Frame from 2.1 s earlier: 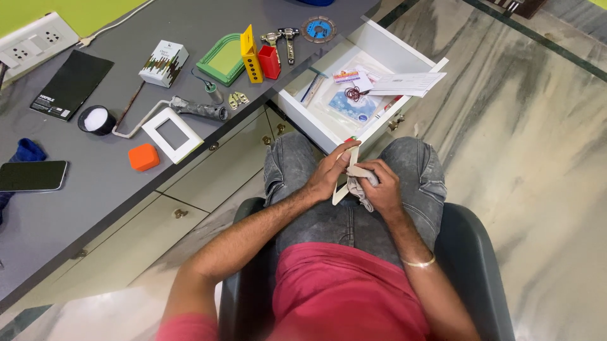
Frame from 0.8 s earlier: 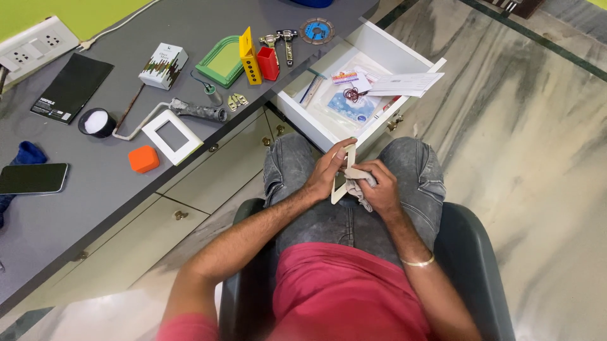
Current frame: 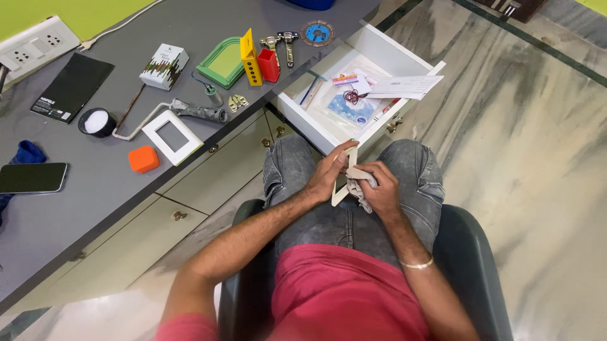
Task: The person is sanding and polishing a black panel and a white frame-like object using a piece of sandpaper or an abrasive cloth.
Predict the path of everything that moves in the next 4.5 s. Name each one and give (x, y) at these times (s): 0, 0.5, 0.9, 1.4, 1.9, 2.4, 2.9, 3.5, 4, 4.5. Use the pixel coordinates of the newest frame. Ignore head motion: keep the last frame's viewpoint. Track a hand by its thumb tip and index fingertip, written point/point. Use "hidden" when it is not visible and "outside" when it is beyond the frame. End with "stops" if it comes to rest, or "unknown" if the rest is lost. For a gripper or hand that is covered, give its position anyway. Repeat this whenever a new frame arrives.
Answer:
cream square switch plate frame: (344, 176) (345, 177) (342, 173) (341, 171) (343, 174) (344, 177) (345, 168) (343, 152) (337, 124) (336, 124)
beige cloth: (359, 186) (360, 187) (357, 187) (357, 187) (358, 185) (359, 187) (361, 179) (360, 149) (343, 139) (338, 138)
left hand: (343, 153)/(356, 143) (341, 155)/(355, 143) (334, 149)/(350, 140) (333, 147)/(349, 137) (339, 151)/(356, 143) (340, 153)/(356, 146) (340, 145)/(356, 139) (321, 124)/(352, 126) (318, 111)/(340, 107) (312, 113)/(338, 107)
right hand: (359, 176)/(358, 166) (359, 176)/(358, 167) (355, 180)/(354, 170) (355, 179)/(354, 169) (357, 177)/(357, 168) (358, 178)/(357, 169) (360, 173)/(359, 162) (361, 144)/(361, 133) (343, 137)/(341, 126) (338, 145)/(331, 132)

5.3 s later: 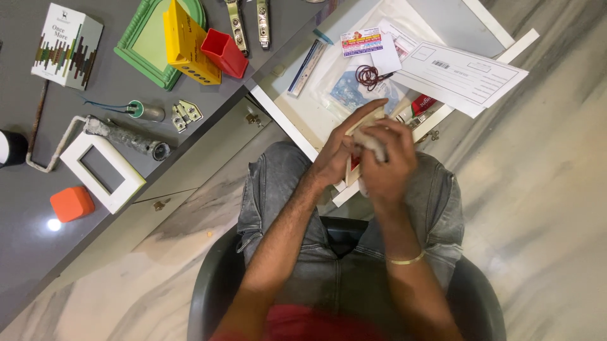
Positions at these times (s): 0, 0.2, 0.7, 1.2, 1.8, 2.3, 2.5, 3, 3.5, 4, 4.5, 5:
cream square switch plate frame: (361, 142) (362, 139) (363, 143) (364, 146) (364, 150) (363, 149) (362, 148) (364, 151) (364, 149) (352, 142) (329, 125) (362, 110)
beige cloth: (370, 146) (363, 149) (377, 143) (388, 140) (379, 146) (373, 148) (381, 143) (381, 144) (377, 144) (385, 143) (350, 155) (387, 160)
left hand: (342, 139)/(380, 102) (339, 137)/(375, 100) (340, 144)/(379, 102) (340, 147)/(381, 105) (350, 152)/(384, 109) (345, 148)/(380, 108) (337, 142)/(376, 104) (348, 150)/(383, 110) (341, 146)/(379, 108) (323, 141)/(359, 94) (281, 122)/(310, 81) (278, 125)/(310, 76)
right hand: (368, 138)/(368, 130) (363, 144)/(362, 132) (374, 135)/(376, 124) (390, 131)/(390, 120) (383, 139)/(383, 126) (379, 140)/(375, 128) (383, 132)/(384, 122) (384, 135)/(384, 124) (380, 138)/(379, 127) (383, 135)/(385, 121) (343, 165)/(338, 143) (384, 142)/(385, 134)

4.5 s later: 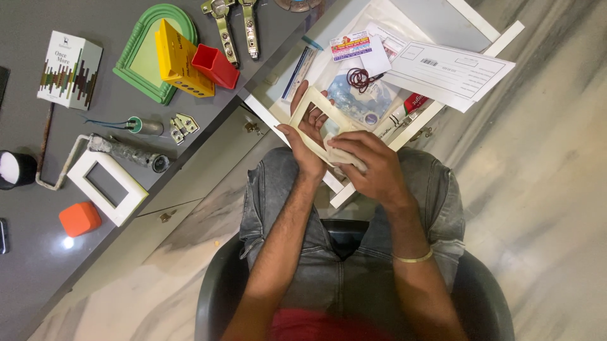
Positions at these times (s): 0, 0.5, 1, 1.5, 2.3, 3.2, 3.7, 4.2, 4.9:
cream square switch plate frame: (324, 127) (355, 111) (326, 127) (348, 137) (362, 146) stops
beige cloth: (345, 155) (382, 159) (373, 159) (385, 146) (389, 141) (371, 151) stops
left hand: (276, 125)/(304, 84) (273, 128)/(304, 80) (258, 126)/(324, 79) (302, 138)/(359, 94) (337, 153)/(381, 110) (340, 145)/(378, 107) stops
right hand: (339, 165)/(333, 144) (379, 141)/(380, 133) (368, 132)/(372, 119) (386, 137)/(397, 124) (390, 136)/(388, 122) (373, 146)/(366, 134) stops

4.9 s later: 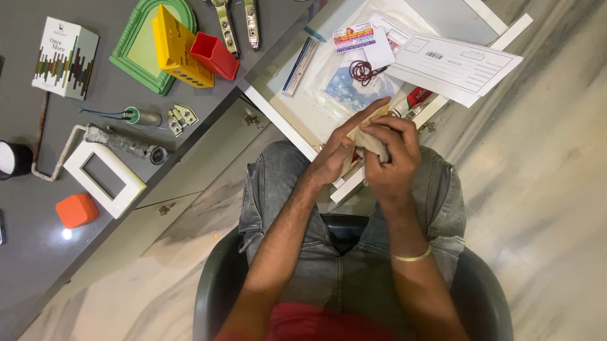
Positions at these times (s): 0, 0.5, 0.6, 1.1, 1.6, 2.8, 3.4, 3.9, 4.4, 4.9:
right hand: (372, 141)/(367, 127) (378, 138)/(374, 122) (376, 138)/(371, 123) (379, 136)/(376, 119) stops

